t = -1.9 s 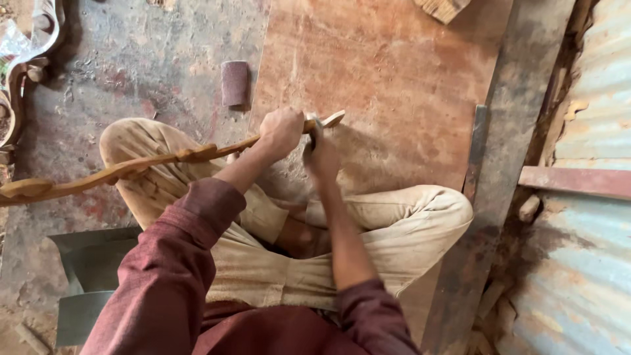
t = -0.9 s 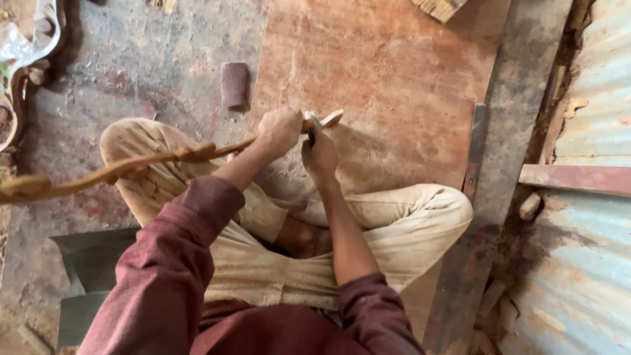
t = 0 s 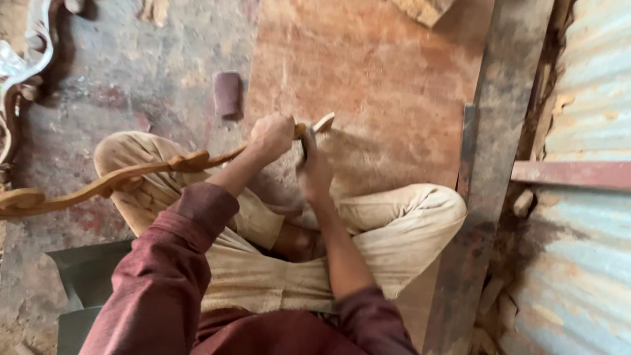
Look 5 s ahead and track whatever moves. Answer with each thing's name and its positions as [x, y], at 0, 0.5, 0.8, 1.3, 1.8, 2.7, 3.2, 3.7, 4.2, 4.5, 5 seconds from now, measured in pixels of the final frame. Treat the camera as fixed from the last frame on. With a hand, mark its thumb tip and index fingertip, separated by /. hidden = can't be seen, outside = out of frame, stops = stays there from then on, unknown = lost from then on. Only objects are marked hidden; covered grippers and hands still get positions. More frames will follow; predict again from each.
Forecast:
long carved wooden trim: [128, 174] [129, 167] [129, 164] [132, 172] [128, 163] [129, 175] [123, 169] [128, 169] [128, 173] [128, 160] [132, 165]
folded grey sandpaper: [307, 142] [305, 144] [307, 138] [305, 148] [319, 133] [327, 123] [338, 142] [320, 134] [308, 127] stops
right hand: [307, 156]/[306, 127] [304, 156]/[305, 131] [305, 157]/[305, 132] [305, 159]/[305, 135] [322, 152]/[316, 124] [330, 131]/[333, 98] [332, 143]/[342, 123] [319, 138]/[321, 124] [308, 134]/[307, 116] stops

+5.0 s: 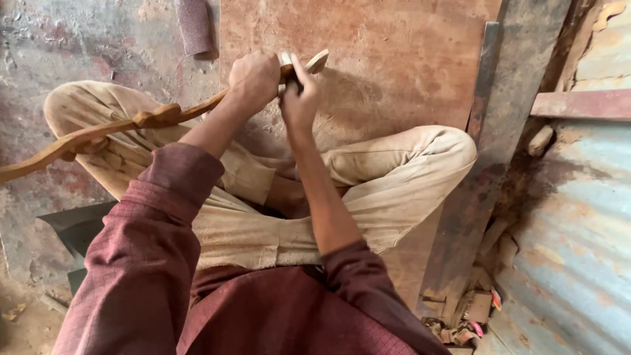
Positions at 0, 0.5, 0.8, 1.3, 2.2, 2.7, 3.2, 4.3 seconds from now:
long carved wooden trim: [89, 133] [83, 131] [83, 125] [88, 127] [89, 124] [86, 121] [87, 113] [90, 117]
folded grey sandpaper: [290, 75] [287, 75] [283, 71] [287, 73] [309, 86] [299, 90] [293, 70] [288, 66]
left hand: [271, 77]/[270, 77] [273, 76]/[269, 76] [277, 72]/[272, 72] [274, 78]/[268, 77] [277, 93]/[263, 75] [260, 96]/[262, 86] [264, 87]/[266, 83] [271, 87]/[270, 77]
right hand: [294, 87]/[293, 62] [294, 91]/[291, 63] [288, 88]/[288, 62] [293, 100]/[283, 65] [308, 98]/[310, 73] [292, 102]/[296, 65] [294, 95]/[299, 61] [297, 100]/[282, 66]

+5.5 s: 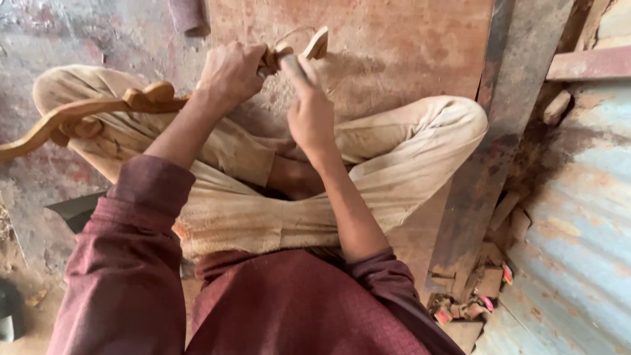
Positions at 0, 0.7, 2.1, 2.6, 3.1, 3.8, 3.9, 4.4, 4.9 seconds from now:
long carved wooden trim: [81, 109] [84, 117] [71, 115] [74, 113] [79, 115] [78, 123] [82, 131] [80, 138] [85, 129]
folded grey sandpaper: [293, 69] [297, 60] [276, 50] [280, 64] [301, 57] [305, 62] [299, 60] [281, 82] [287, 67]
left hand: [263, 68]/[260, 58] [260, 72]/[258, 63] [262, 79]/[258, 68] [264, 75]/[259, 65] [261, 76]/[259, 67] [258, 71]/[261, 67] [267, 81]/[279, 72] [265, 94]/[265, 93] [268, 100]/[267, 98]
right hand: [304, 96]/[289, 62] [290, 78]/[301, 39] [287, 82]/[271, 46] [290, 78]/[276, 41] [307, 66]/[305, 40] [304, 65]/[314, 55] [300, 63]/[310, 57] [272, 64]/[290, 71] [282, 69]/[298, 84]

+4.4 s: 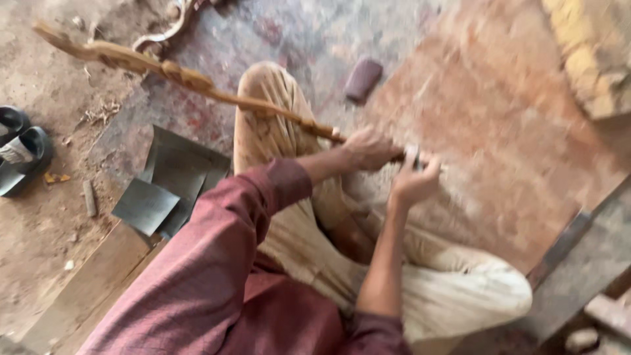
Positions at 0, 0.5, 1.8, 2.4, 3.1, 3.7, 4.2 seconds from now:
long carved wooden trim: [258, 106] [262, 102] [269, 109] [279, 106] [284, 111] [274, 114] [273, 108]
folded grey sandpaper: [412, 158] [421, 150] [420, 166] [431, 164] [437, 167] [418, 178] [420, 178]
left hand: [393, 158]/[393, 157] [391, 163]/[391, 161] [400, 164]/[399, 162] [408, 155]/[402, 150] [406, 158]/[411, 154] [397, 165]/[402, 163] [395, 158]/[398, 156]
right hand: [416, 142]/[424, 155] [416, 149]/[419, 166] [422, 148]/[430, 162] [431, 155]/[436, 171] [437, 171]/[450, 166] [430, 169]/[423, 167] [424, 170]/[424, 164]

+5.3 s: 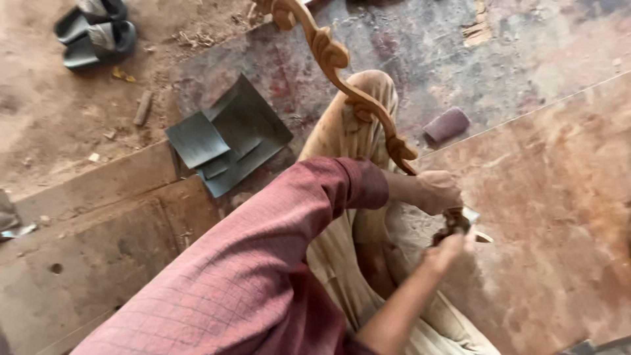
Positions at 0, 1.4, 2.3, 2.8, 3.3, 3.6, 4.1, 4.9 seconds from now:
long carved wooden trim: [365, 100] [366, 105] [372, 112] [371, 116] [377, 111] [368, 114] [373, 110] [378, 123]
folded grey sandpaper: [463, 223] [459, 229] [470, 245] [491, 238] [481, 230] [493, 247] [478, 224] [466, 229]
left hand: [444, 216]/[445, 214] [443, 209]/[444, 208] [459, 210]/[460, 209] [458, 212]/[452, 207] [464, 210]/[460, 204] [456, 210]/[452, 205] [446, 213]/[446, 201] [451, 208]/[492, 196]
right hand: [460, 230]/[457, 226] [460, 227]/[459, 223] [470, 244]/[482, 237] [479, 246]/[495, 238] [473, 245]/[495, 233] [482, 253]/[501, 246] [459, 233]/[488, 220] [451, 236]/[474, 221]

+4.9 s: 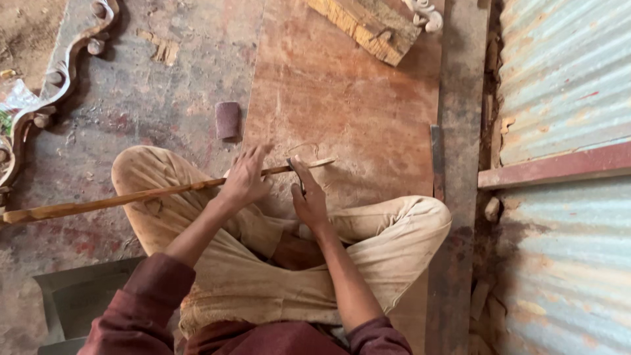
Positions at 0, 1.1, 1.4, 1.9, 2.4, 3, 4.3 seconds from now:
long carved wooden trim: [150, 194] [144, 205] [140, 199] [141, 203] [141, 204] [142, 203] [142, 195]
folded grey sandpaper: [296, 172] [294, 182] [295, 180] [295, 185] [292, 182] [288, 170] [293, 161]
left hand: [270, 174]/[275, 140] outside outside [268, 186]/[287, 156] [276, 184]/[274, 175] [278, 182]/[270, 186] [279, 181]/[273, 181]

